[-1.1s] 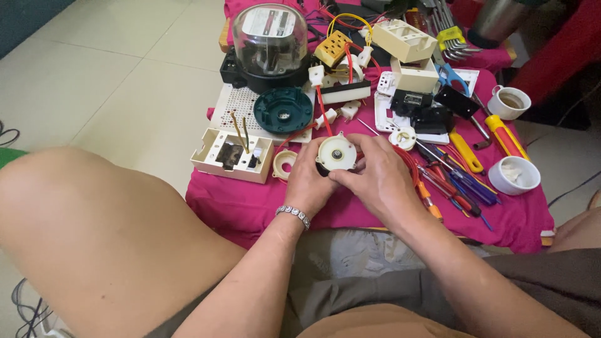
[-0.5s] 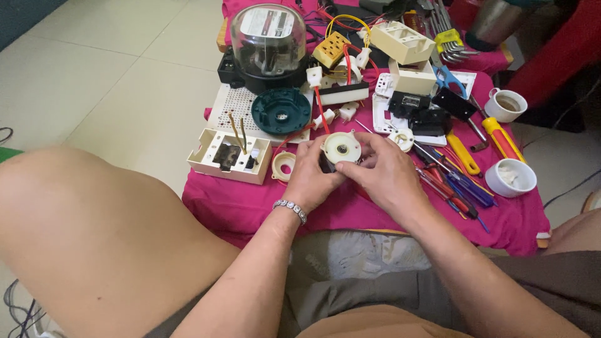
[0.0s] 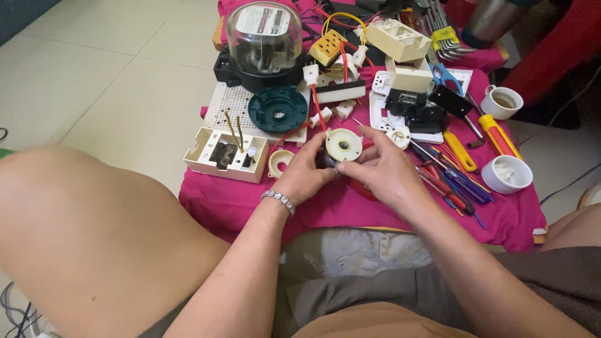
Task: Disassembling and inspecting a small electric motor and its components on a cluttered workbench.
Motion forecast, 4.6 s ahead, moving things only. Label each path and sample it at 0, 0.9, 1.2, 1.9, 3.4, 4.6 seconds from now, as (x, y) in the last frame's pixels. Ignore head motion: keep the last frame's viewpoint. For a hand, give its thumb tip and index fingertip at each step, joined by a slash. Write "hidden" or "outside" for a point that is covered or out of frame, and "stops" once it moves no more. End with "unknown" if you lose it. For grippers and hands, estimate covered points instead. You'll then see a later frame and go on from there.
right hand: (340, 169)/(364, 130) (336, 171)/(351, 136) (336, 171)/(355, 140) (334, 171)/(351, 140) (330, 171)/(356, 146) (332, 172)/(357, 147)

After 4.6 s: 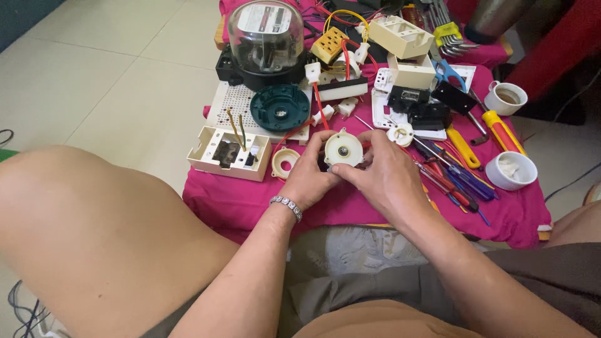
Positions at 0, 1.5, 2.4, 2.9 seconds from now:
right hand: (335, 169)/(360, 145) (402, 156)/(399, 150) (378, 168)/(370, 162) (375, 168)/(364, 157)

